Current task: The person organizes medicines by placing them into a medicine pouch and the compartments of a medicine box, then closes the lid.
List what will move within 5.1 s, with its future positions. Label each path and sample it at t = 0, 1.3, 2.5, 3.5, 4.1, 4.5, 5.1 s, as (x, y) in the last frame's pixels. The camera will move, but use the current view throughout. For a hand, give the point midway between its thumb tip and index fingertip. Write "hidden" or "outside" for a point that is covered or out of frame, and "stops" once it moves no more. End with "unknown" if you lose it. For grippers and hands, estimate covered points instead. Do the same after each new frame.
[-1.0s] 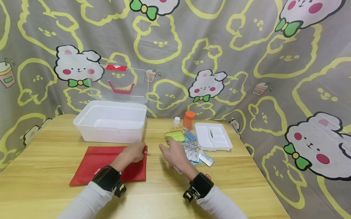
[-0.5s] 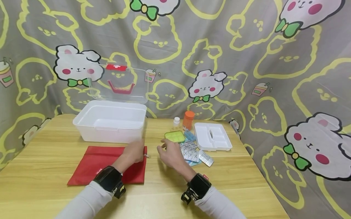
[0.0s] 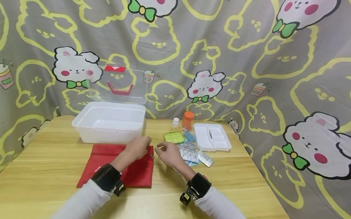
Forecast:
red zippered pouch: (116, 164) (133, 166) (135, 165) (136, 165) (142, 164) (151, 158) (159, 153)
left hand: (144, 149) (164, 153) (159, 148) (160, 153) (151, 153) (132, 148) (124, 144)
right hand: (155, 148) (161, 147) (162, 147) (162, 147) (168, 149) (182, 143) (188, 139)

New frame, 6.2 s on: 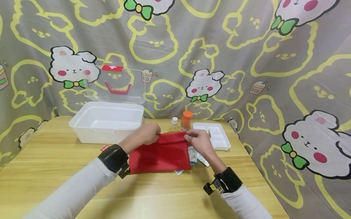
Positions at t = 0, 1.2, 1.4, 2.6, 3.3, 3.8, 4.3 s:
red zippered pouch: (160, 153) (154, 151) (153, 151) (143, 152) (145, 153) (148, 149) (147, 152)
left hand: (155, 139) (156, 136) (155, 136) (150, 135) (150, 140) (140, 135) (145, 136)
right hand: (185, 137) (158, 138) (157, 139) (147, 139) (152, 140) (159, 143) (160, 145)

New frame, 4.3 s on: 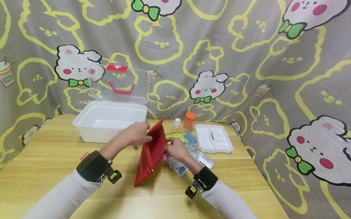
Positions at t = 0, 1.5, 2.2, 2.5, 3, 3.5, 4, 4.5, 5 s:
red zippered pouch: (151, 152) (145, 147) stops
blister pack of red-and-white capsules: (188, 157) (188, 157) (188, 157) (181, 158) (181, 157) (180, 156) (187, 149) (178, 139) (164, 137)
left hand: (149, 136) (140, 133) stops
right hand: (163, 145) (157, 144) (175, 148) (177, 158) (178, 158) (183, 159) (194, 136) (188, 126) (173, 133)

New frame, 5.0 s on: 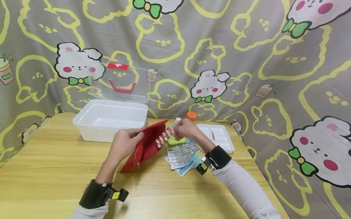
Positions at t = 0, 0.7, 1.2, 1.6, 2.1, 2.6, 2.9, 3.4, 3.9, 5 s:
blister pack of red-and-white capsules: (165, 137) (155, 144) stops
blister pack of green pills: (176, 158) (176, 158) (176, 158) (176, 158) (176, 160) (176, 159) (176, 155) (175, 145) (167, 139) (161, 143)
right hand: (174, 132) (164, 141) (166, 141) (170, 148) (169, 156) (173, 156) (174, 150) (175, 136) (171, 129) (167, 133)

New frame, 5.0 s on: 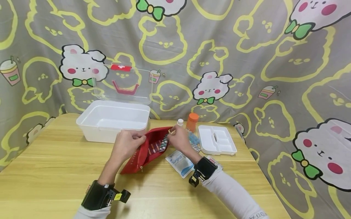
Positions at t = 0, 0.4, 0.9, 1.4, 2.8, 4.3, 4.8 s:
right hand: (169, 134) (169, 132) (167, 133) (166, 134) (184, 147) (190, 153) (195, 146)

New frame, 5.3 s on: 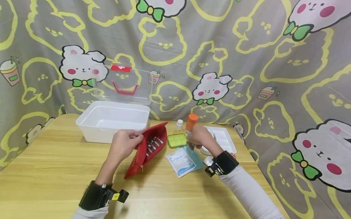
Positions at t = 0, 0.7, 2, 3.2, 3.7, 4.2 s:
blister pack of red-and-blue capsules: (191, 144) (168, 140) (153, 148) stops
right hand: (192, 141) (171, 136) (156, 145) (209, 160) (214, 168) (216, 168)

